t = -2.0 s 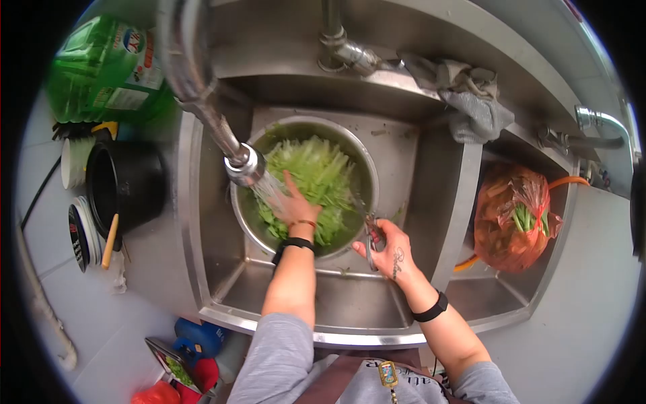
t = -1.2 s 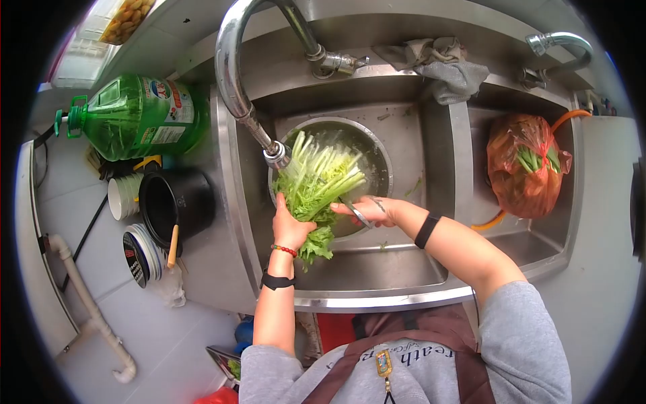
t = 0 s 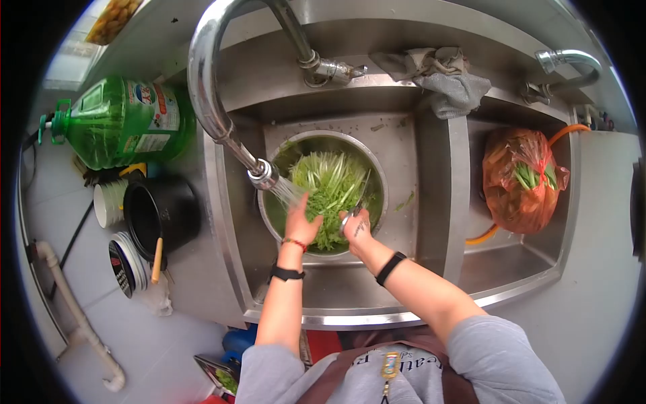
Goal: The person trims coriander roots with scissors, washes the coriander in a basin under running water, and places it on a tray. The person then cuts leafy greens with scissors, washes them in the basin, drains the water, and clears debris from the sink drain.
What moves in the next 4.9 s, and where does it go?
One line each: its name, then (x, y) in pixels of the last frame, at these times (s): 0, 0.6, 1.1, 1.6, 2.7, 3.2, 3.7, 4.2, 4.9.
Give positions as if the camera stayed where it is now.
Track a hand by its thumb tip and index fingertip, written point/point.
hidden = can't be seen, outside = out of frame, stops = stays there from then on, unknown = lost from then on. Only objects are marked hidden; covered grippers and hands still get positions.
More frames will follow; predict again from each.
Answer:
metal scissors: (356, 207) (321, 179) hidden hidden (315, 185) (368, 198) (370, 222) (348, 226) (365, 231)
round steel basin: (322, 194) (333, 193) (351, 195) (371, 204) (324, 192) stops
bunch of leafy greens: (325, 197) (312, 204) (352, 221) hidden (309, 196) (321, 197) (323, 191) (319, 216) (294, 229)
left hand: (317, 218)/(303, 191) (287, 227)/(284, 212) (359, 254)/(353, 257) (403, 272)/(401, 271) (233, 189)/(224, 163) (324, 192)/(284, 181) (317, 202)/(298, 181) (316, 227)/(306, 192) (284, 248)/(294, 218)
right hand: (341, 210)/(351, 210) (311, 184)/(331, 176) (335, 206)/(341, 183) (347, 210)/(338, 192) (310, 208)/(328, 187) (351, 218)/(372, 202) (358, 241)/(373, 232) (336, 238)/(355, 239) (367, 242)/(383, 239)

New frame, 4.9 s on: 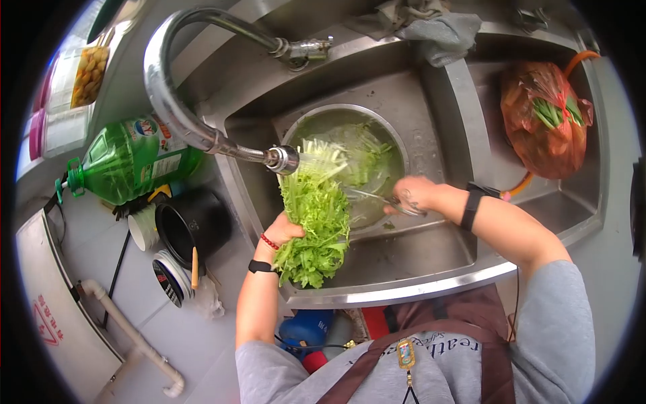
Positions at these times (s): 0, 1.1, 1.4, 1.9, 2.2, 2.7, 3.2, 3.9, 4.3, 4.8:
metal scissors: (386, 201) (403, 192) (399, 208) (363, 205) (388, 205) (374, 207) (364, 199) (387, 194) (398, 195) (360, 209)
bunch of leafy greens: (314, 212) (353, 172) (350, 166) (331, 195) (338, 195) (328, 204) (336, 181) (347, 166) (350, 165) (339, 181)
left hand: (307, 232)/(313, 201) (355, 187)/(326, 147) (359, 185)/(328, 169) (335, 210)/(334, 200) (332, 218)/(332, 199) (314, 230)/(327, 205) (327, 210)/(312, 192) (327, 192)/(326, 161) (357, 185)/(326, 169) (330, 214)/(334, 204)
right hand: (389, 212)/(407, 206) (391, 201)/(406, 216) (387, 217)/(404, 221) (360, 215)/(379, 214) (390, 214)/(411, 211) (372, 216)/(389, 211) (355, 204)/(376, 203) (373, 197)/(390, 213) (386, 202)/(408, 216) (349, 219)/(370, 226)

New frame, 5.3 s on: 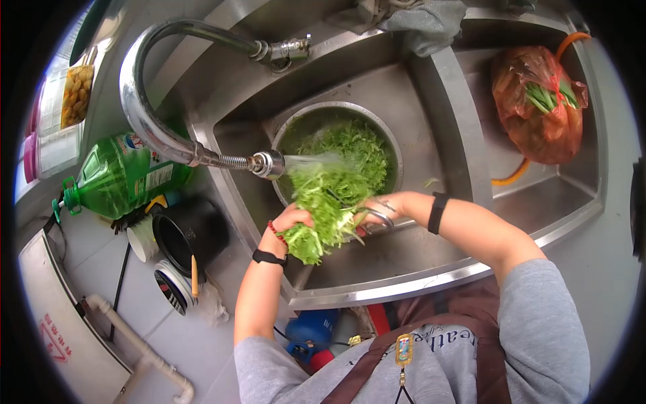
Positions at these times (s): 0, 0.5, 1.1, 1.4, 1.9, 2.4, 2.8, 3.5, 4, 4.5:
metal scissors: (359, 209) (369, 209) (371, 190) (370, 215) (354, 210) (352, 213) (370, 197) (333, 148) (398, 11) (348, 35)
bunch of leafy greens: (333, 187) (337, 177) (339, 168) (336, 173) (336, 171) (341, 165) (339, 166) (339, 166) (339, 166) (329, 173)
left hand: (306, 222)/(322, 204) (323, 218)/(306, 213) (300, 204)/(299, 176) (321, 203)/(319, 185) (327, 212)/(329, 212) (305, 200)/(306, 188) (314, 205)/(306, 174) (338, 156)/(334, 147) (330, 159)/(318, 149) (338, 167)/(316, 153)
right hand: (356, 231)/(371, 233) (364, 214)/(387, 215) (360, 198)/(385, 211) (363, 227)/(377, 216) (354, 217)/(370, 215) (335, 216)/(357, 231) (358, 207)/(379, 220) (339, 149)/(325, 129) (411, 32)/(416, 11) (343, 28)/(337, 14)

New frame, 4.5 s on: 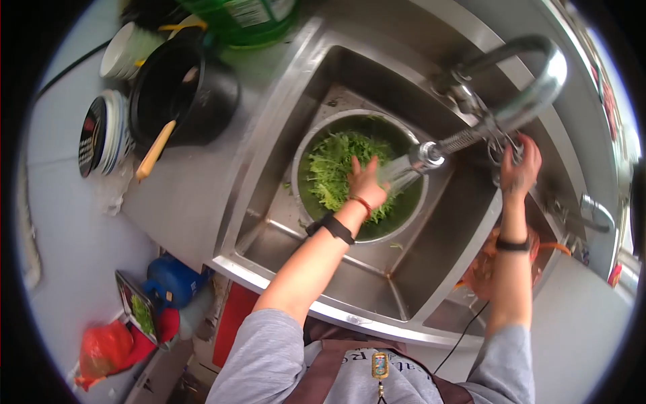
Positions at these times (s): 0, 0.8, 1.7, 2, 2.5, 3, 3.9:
round steel basin: (359, 176) (382, 180) (374, 181) (374, 181) (374, 181) (385, 179) (412, 185)
bunch of leafy greens: (348, 176) (364, 180) (364, 180) (364, 178) (386, 183) stops
left hand: (382, 186)/(373, 158) (307, 197)/(313, 178) (370, 179)/(371, 171) (379, 188)/(378, 172) (363, 164)/(361, 158) (313, 152)/(311, 148) (367, 158)/(368, 141)
right hand: (511, 143)/(520, 137) (389, 245)/(384, 238) (380, 187)/(380, 175) (401, 184)/(398, 176) (427, 217)/(450, 208) (411, 232)/(411, 226) (433, 255)/(433, 244)

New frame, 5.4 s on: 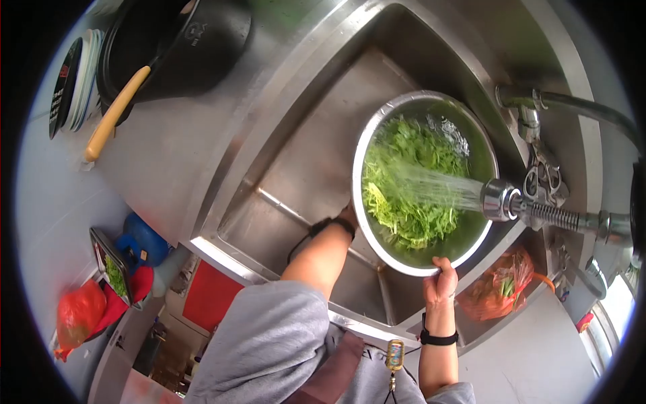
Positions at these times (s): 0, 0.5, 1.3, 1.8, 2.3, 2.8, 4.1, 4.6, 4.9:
round steel basin: (425, 183) (395, 172) (383, 171) (370, 149) (381, 160) (381, 158) (380, 166) stops
bunch of leafy greens: (414, 184) (414, 184) (414, 184) (414, 184) (414, 184) (414, 184) (414, 184) (373, 163) (377, 156)
left hand: (372, 206)/(373, 202) (293, 235)/(286, 232) (358, 241)/(355, 248) (351, 222)/(350, 214) (357, 232)/(359, 215) (349, 230)/(356, 222) (365, 242)/(361, 241) (381, 153)/(364, 140) (363, 150)/(339, 118)
right hand: (436, 258)/(440, 245) (404, 239)/(406, 233) (394, 242)/(406, 236) (401, 230)/(404, 234) (440, 196)/(461, 193) (444, 163)/(467, 158) (421, 176)/(419, 169) (382, 182)/(401, 169) (386, 166)/(413, 143)

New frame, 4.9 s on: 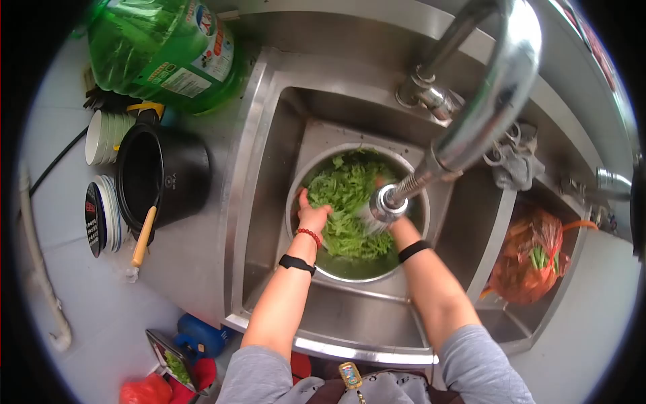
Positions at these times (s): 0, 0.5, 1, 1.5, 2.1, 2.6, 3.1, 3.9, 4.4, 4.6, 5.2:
bunch of leafy greens: (350, 207) (342, 212) (350, 213) (339, 208) (350, 213) (347, 209) (356, 221) (353, 215) (351, 220) (343, 215) (343, 215)
left hand: (329, 209)/(304, 192) (386, 173)/(380, 160) (333, 200)/(317, 195) (366, 250)/(359, 225) (336, 212)/(320, 195) (329, 211)/(325, 216) (348, 218)/(329, 198) (327, 202)/(311, 200) (339, 219)/(335, 219) (362, 212)/(362, 203) (364, 215)/(363, 198)
right hand: (365, 211)/(380, 180) (384, 196)/(393, 177) (363, 227)/(364, 201) (379, 169)/(379, 152) (381, 225)/(388, 194) (380, 216)/(387, 198) (371, 208)/(371, 205) (382, 190)/(390, 176) (381, 220)/(390, 206) (380, 207)/(374, 195) (370, 206)/(364, 195)

